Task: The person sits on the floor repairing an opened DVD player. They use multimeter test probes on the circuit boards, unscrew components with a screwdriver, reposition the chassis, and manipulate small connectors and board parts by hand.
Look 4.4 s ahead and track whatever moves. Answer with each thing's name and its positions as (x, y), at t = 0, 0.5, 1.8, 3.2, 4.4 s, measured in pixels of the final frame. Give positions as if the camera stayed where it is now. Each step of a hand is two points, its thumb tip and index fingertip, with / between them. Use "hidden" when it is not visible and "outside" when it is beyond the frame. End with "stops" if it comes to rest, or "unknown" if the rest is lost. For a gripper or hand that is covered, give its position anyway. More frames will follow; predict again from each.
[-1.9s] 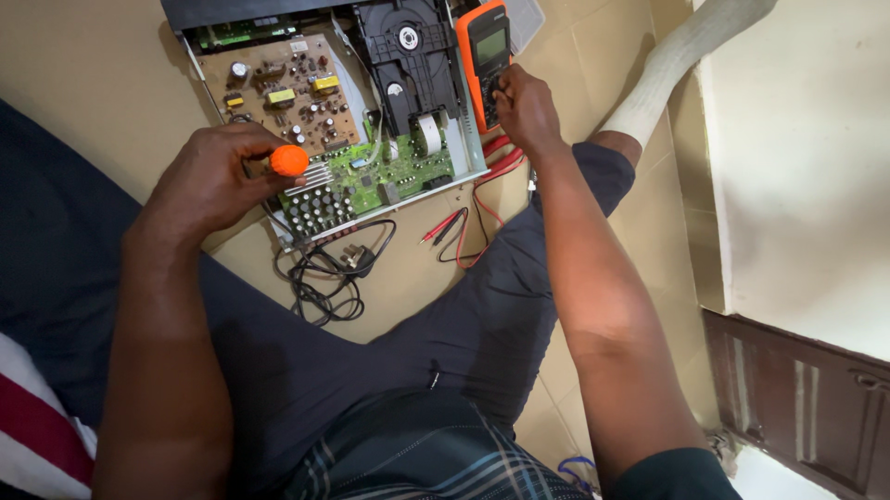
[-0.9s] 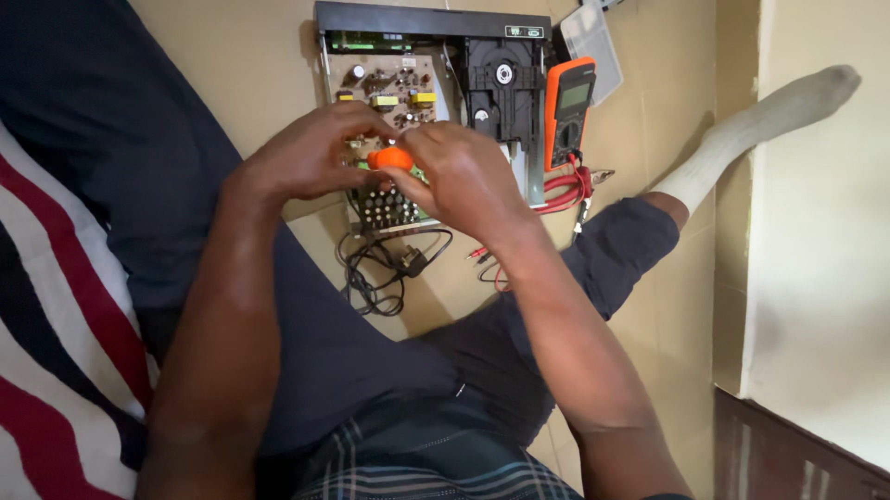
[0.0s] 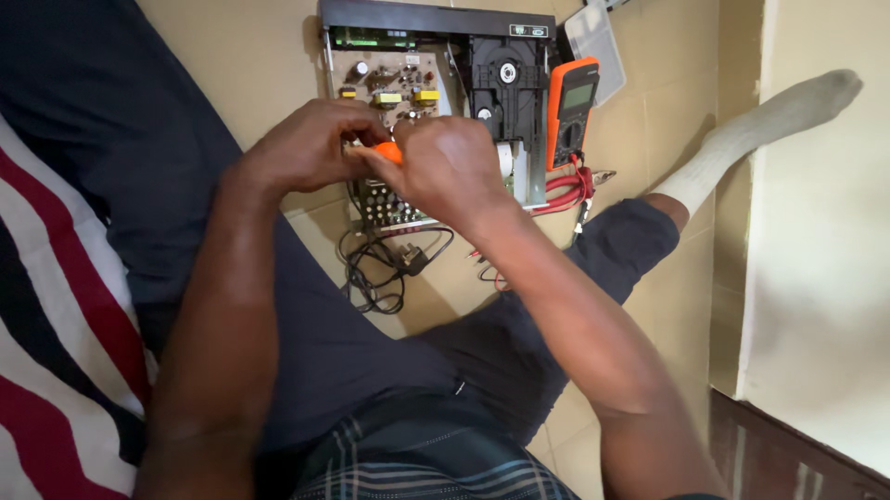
orange-handled screwdriver: (384, 151) (382, 158) (385, 150) (437, 177) (543, 215)
left hand: (380, 175)/(387, 137) (387, 182)/(393, 144) (391, 175)/(409, 127) (386, 127)/(381, 119) (381, 121)/(373, 115)
right hand: (364, 158)/(409, 154) (373, 169)/(402, 152) (384, 165)/(402, 125) (447, 192)/(449, 169) (548, 224)/(550, 211)

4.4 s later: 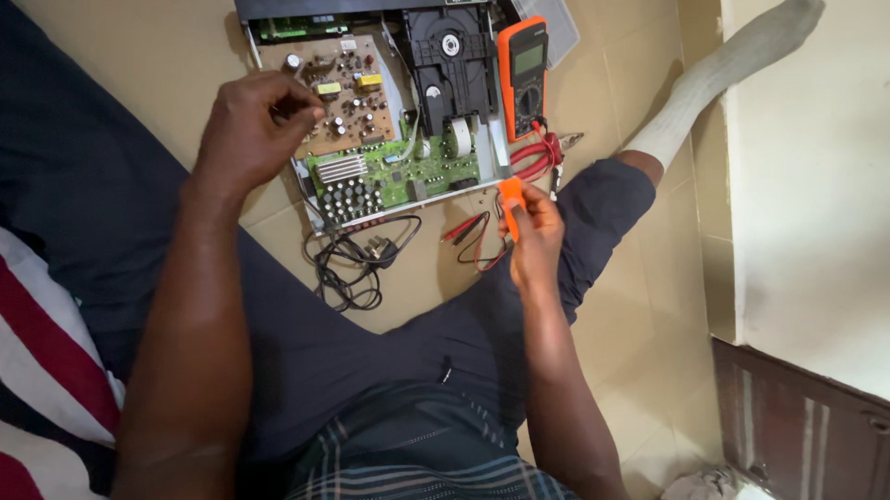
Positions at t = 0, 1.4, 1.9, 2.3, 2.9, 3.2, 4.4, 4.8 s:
orange-handled screwdriver: (509, 187) (326, 155) (316, 142) (302, 148) (300, 162) (299, 147) (307, 158) (379, 174)
left hand: (321, 113)/(313, 108) (292, 154)/(313, 149) (293, 149)/(309, 143) (288, 150)/(304, 140) (295, 161)/(298, 135) (289, 153)/(295, 139) (292, 153)/(293, 140) (291, 134)/(288, 129)
right hand: (514, 196)/(515, 182) (350, 175)/(336, 141) (302, 149)/(339, 125) (310, 159)/(315, 135) (283, 163)/(301, 132) (307, 173)/(292, 149) (291, 161)/(321, 146) (395, 190)/(405, 173)

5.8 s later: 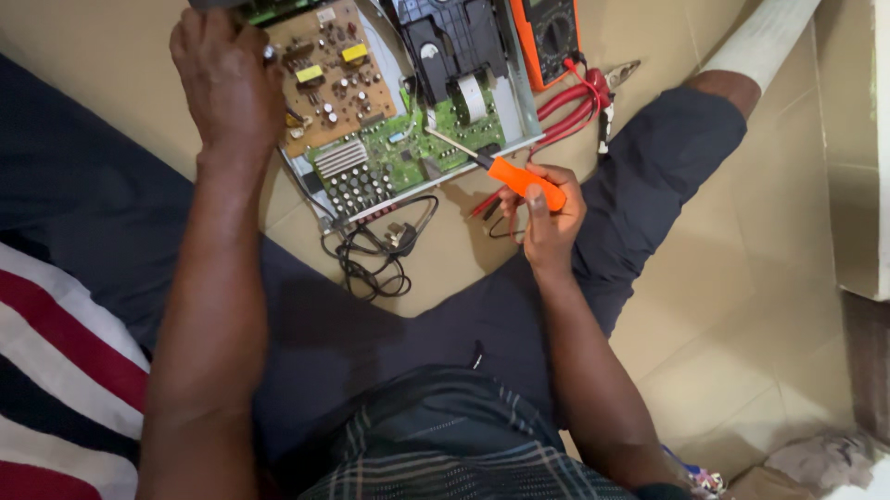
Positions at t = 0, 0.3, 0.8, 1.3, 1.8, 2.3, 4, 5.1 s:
orange-handled screwdriver: (498, 168) (491, 164) (510, 130) (407, 77) (413, 74) (404, 81) (471, 162) (468, 161)
right hand: (536, 188)/(532, 169) (529, 181)/(525, 166) (493, 179)/(486, 148) (396, 108)/(394, 92) (402, 103)/(402, 95) (391, 109)/(395, 99) (472, 187)/(484, 152) (473, 184)/(483, 150)

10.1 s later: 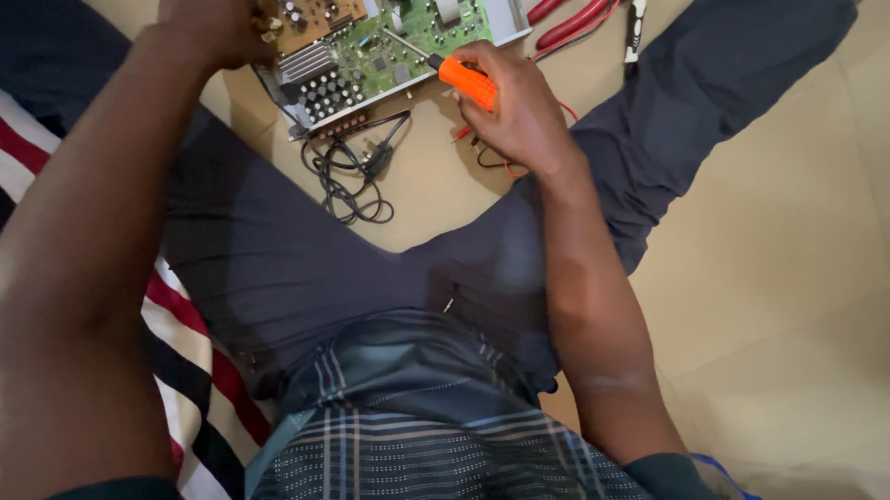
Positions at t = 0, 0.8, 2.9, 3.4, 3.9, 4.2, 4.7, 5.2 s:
orange-handled screwdriver: (445, 68) (446, 65) (398, 51) (398, 64) stops
brown power supply circuit board: (302, 10) (303, 5) (330, 23) (338, 25) (339, 24) (340, 23) stops
left hand: (275, 56)/(258, 26) (276, 61)/(267, 7) (301, 73)/(293, 47) (314, 72)/(304, 44) (313, 66)/(306, 43) stops
right hand: (458, 98)/(459, 53) (456, 97)/(460, 53) (413, 81)/(411, 44) (404, 93)/(412, 62) (405, 89)/(414, 62) (407, 85)/(414, 59) stops

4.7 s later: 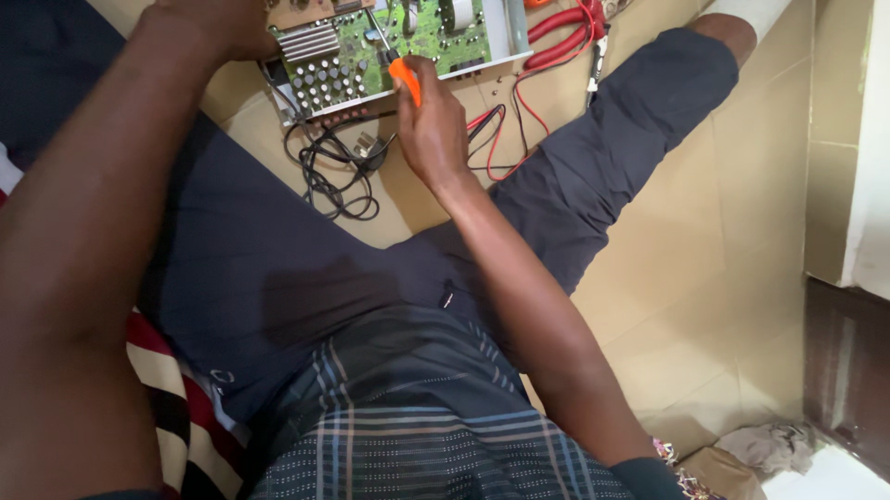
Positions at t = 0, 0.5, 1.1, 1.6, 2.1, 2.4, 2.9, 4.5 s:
orange-handled screwdriver: (395, 64) (400, 63) (399, 62) (400, 61) (401, 60) (402, 61) (413, 70) (564, 43)
right hand: (403, 83)/(409, 60) (404, 80)/(411, 60) (404, 84)/(410, 60) (404, 81)/(412, 64) (405, 75)/(416, 62) (409, 81)/(417, 64) (427, 92)/(433, 61) (575, 65)/(568, 53)

